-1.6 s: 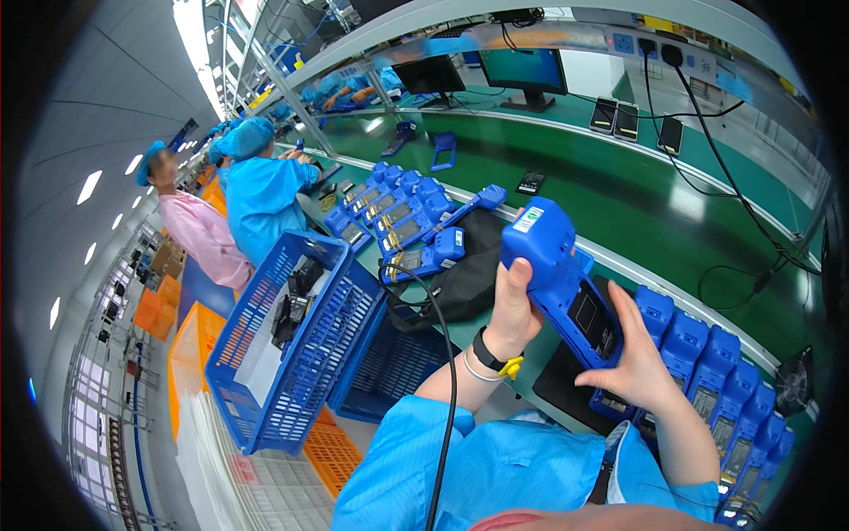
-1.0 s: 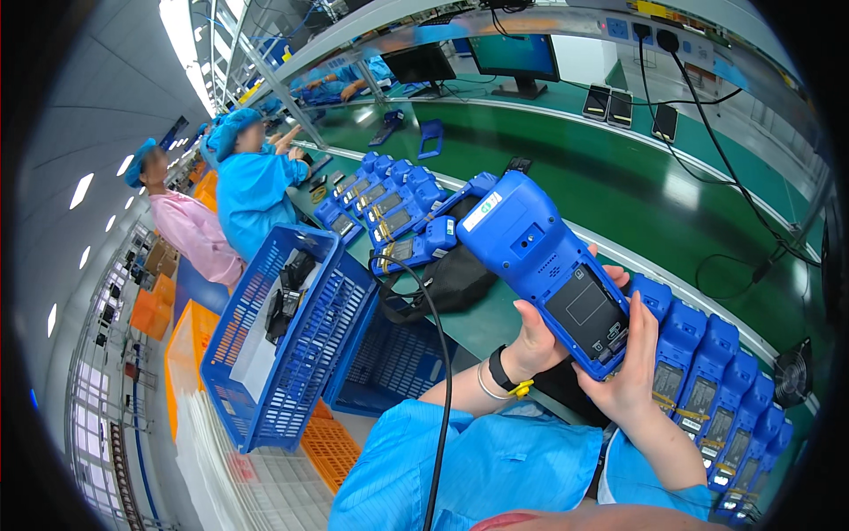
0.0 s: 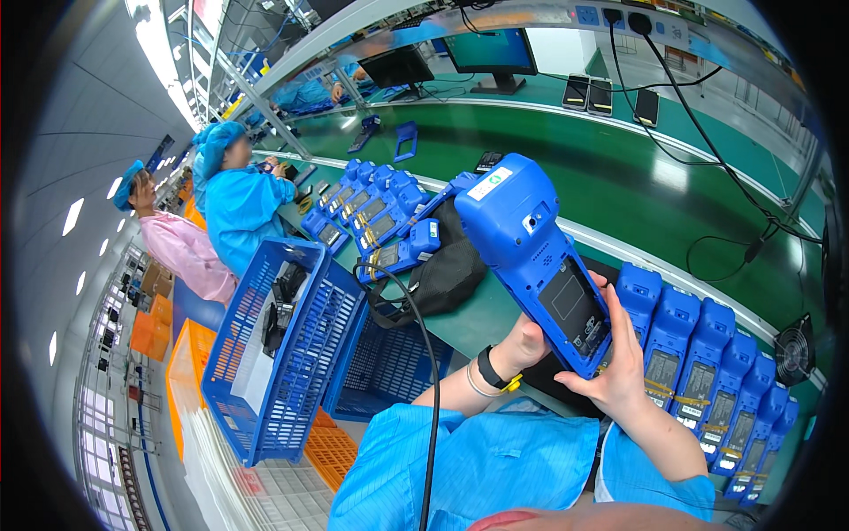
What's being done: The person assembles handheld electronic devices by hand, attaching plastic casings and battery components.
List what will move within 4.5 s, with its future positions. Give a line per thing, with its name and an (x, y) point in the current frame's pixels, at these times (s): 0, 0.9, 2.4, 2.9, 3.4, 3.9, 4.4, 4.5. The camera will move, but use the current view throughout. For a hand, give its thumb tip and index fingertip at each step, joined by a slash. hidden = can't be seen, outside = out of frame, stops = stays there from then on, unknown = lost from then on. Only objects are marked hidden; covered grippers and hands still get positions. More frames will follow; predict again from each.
blue handheld terminal body with black interior: (558, 283) (561, 287) (507, 238) (389, 201) (386, 186) (381, 190) (362, 202) (368, 208)
blue plastic back casing: (537, 260) (539, 265) (483, 217) (380, 188) (378, 178) (375, 184) (356, 198) (362, 203)
left hand: (525, 333)/(568, 247) (545, 334)/(578, 265) (464, 273)/(532, 208) (352, 205)/(406, 184) (374, 192)/(400, 192) (377, 194)/(393, 192) (348, 206)/(377, 196) (353, 212)/(384, 205)
right hand: (555, 380)/(613, 288) (571, 380)/(614, 288) (529, 337)/(575, 232) (380, 178)/(397, 134) (349, 163)/(378, 140) (357, 163)/(374, 152) (329, 162)/(340, 154) (313, 163)/(321, 156)

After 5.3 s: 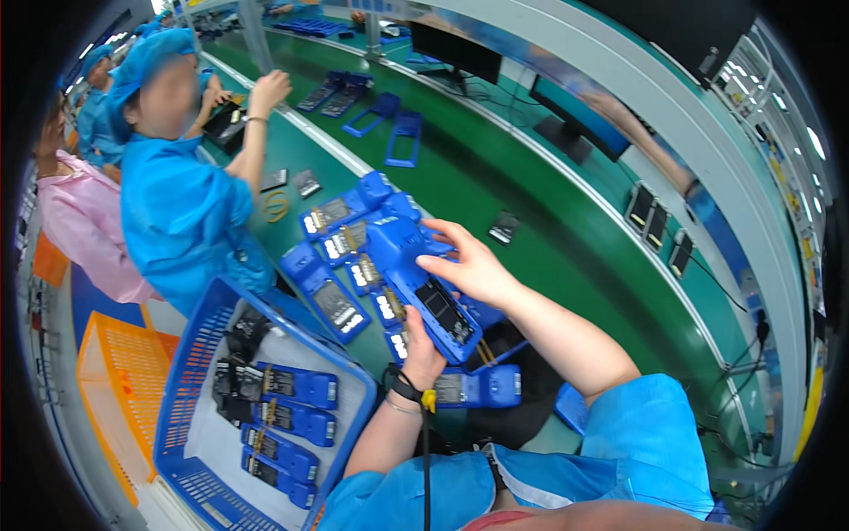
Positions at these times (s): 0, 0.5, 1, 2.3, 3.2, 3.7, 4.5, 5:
blue handheld terminal body with black interior: (430, 296) (471, 282) (452, 280) (437, 269) (461, 275) (490, 316) (498, 360) (522, 374)
blue plastic back casing: (419, 283) (458, 266) (448, 264) (429, 256) (454, 261) (485, 300) (485, 351) (512, 368)
left hand: (402, 305)/(443, 291) (448, 285)/(472, 268) (412, 277)/(471, 267) (400, 271)/(455, 251) (411, 287)/(470, 270) (454, 315)/(465, 287) (496, 351)/(481, 321) (533, 381)/(515, 340)
right hand: (421, 263)/(426, 221) (440, 237)/(458, 197) (463, 258)/(474, 235) (472, 291)/(480, 274) (489, 310)/(476, 297) (513, 358)/(507, 340) (500, 420)/(518, 379) (507, 434)/(528, 375)

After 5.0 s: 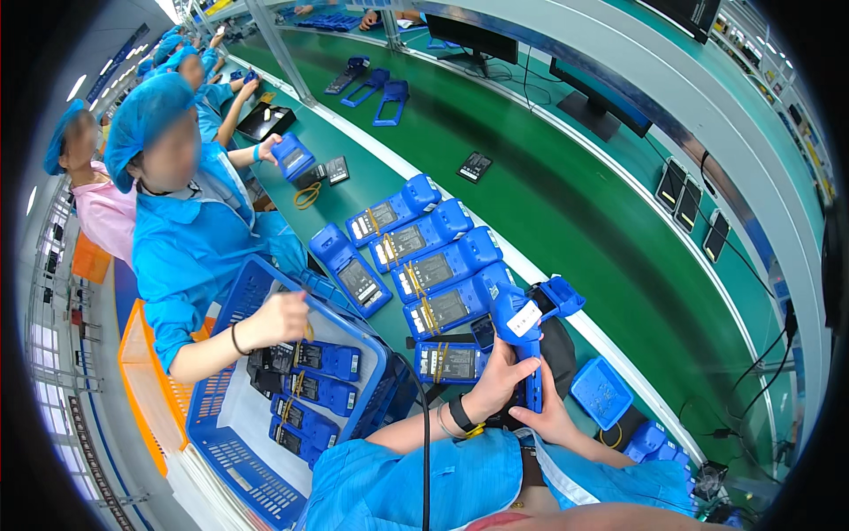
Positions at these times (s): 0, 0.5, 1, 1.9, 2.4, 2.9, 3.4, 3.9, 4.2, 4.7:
blue handheld terminal body with black interior: (528, 352) (528, 351) (529, 352) (528, 349) (525, 350) (530, 352) (555, 380) (551, 366) (554, 374) (557, 384)
blue plastic back casing: (519, 345) (520, 345) (519, 345) (518, 343) (516, 343) (521, 346) (543, 366) (539, 363) (542, 371) (545, 383)
right hand: (510, 413)/(537, 354) (513, 415)/(539, 359) (521, 409)/(540, 358) (518, 404)/(538, 356) (517, 403)/(537, 356) (523, 404)/(535, 360) (593, 386)/(544, 394) (614, 387)/(591, 351) (616, 387)/(593, 355) (647, 372)/(598, 359)

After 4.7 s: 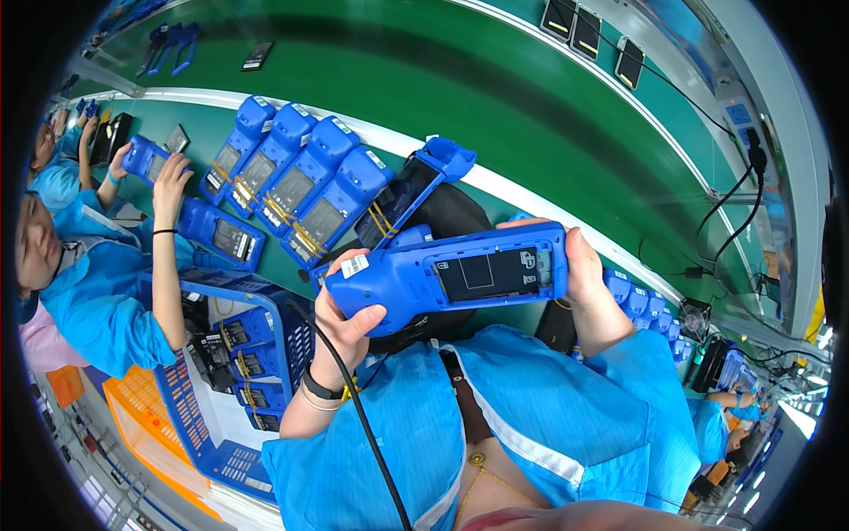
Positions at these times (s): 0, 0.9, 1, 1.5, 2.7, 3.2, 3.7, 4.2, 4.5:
blue handheld terminal body with black interior: (458, 273) (452, 256) (451, 255) (456, 268) (454, 263) (453, 245) (446, 236) (418, 200) (395, 175)
blue plastic back casing: (442, 277) (434, 266) (434, 267) (443, 298) (443, 285) (438, 261) (430, 242) (403, 209) (378, 181)
left hand: (383, 312)/(362, 253) (387, 307)/(355, 253) (383, 311)/(354, 257) (380, 340)/(357, 270) (401, 341)/(364, 273) (392, 308)/(364, 246) (378, 288)/(364, 230) (355, 249)/(342, 202) (338, 215)/(332, 190)
right hand: (575, 228)/(505, 224) (534, 229)/(515, 209) (585, 215)/(509, 205) (582, 252)/(519, 241) (573, 229)/(521, 224) (542, 212)/(536, 159) (516, 191)/(489, 176) (476, 149)/(456, 141) (454, 126)/(434, 121)

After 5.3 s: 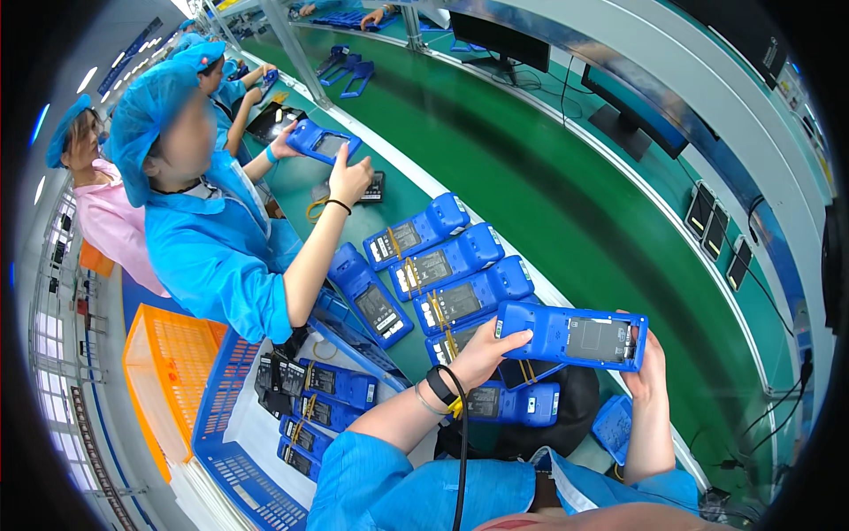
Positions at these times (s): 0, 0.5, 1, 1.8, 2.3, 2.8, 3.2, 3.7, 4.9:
blue handheld terminal body with black interior: (581, 337) (585, 346) (583, 347) (587, 346) (595, 352) (577, 350) (572, 355) stops
blue plastic back casing: (568, 335) (572, 341) (571, 341) (573, 340) (580, 347) (568, 346) (565, 351) (563, 350) (558, 349)
left hand: (529, 333)/(531, 315) (529, 342)/(530, 320) (529, 345)/(529, 322) (533, 342)/(531, 324) (539, 346)/(539, 328) (510, 326)/(522, 313) (511, 330)/(525, 318) stops
right hand: (635, 320)/(620, 314) (641, 335)/(631, 321) (639, 337)/(628, 323) (641, 339)/(629, 323) (650, 345)/(637, 330) (636, 356)/(630, 333) (631, 362)/(623, 342) (629, 351)/(618, 334) (612, 352)/(621, 338)

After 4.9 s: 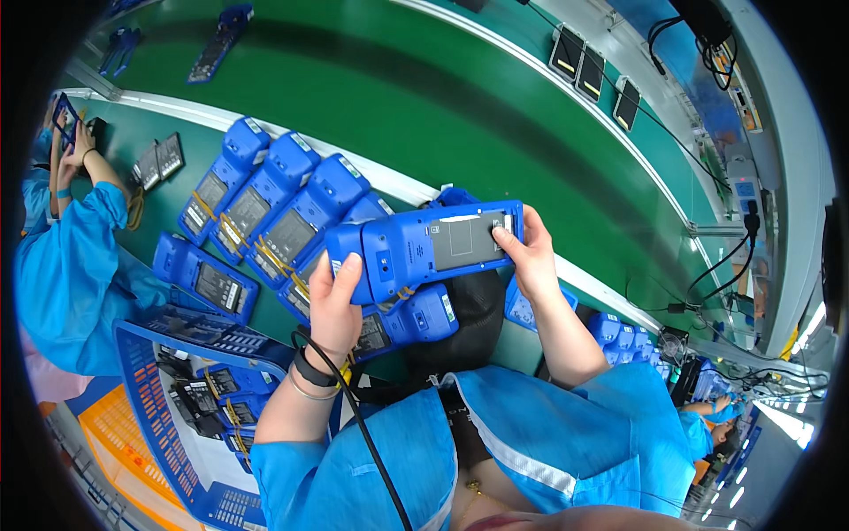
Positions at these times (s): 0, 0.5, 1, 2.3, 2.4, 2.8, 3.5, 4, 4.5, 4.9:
blue handheld terminal body with black interior: (440, 244) (442, 243) (427, 226) (530, 185) (526, 180) (552, 184) stops
blue plastic back casing: (422, 247) (440, 251) (586, 230) (616, 273) (613, 276) (617, 267) (603, 377) (608, 381) (579, 322) (570, 306)
left hand: (351, 258)/(361, 234) (365, 274)/(372, 253) (337, 272)/(349, 249) (530, 142)/(517, 143) (525, 133)/(512, 136) (567, 175)/(546, 154) (586, 400)/(587, 376) (598, 382)/(601, 370) (574, 327)/(576, 318) (565, 320)/(568, 313)
right hand: (495, 227)/(501, 206) (524, 218)/(528, 197) (631, 249)/(624, 246) (641, 309)/(636, 309) (639, 312)/(635, 312) (644, 307)/(640, 305) (625, 378)/(620, 376) (628, 385)/(625, 377) (613, 325)/(612, 315) (595, 329)/(600, 317)

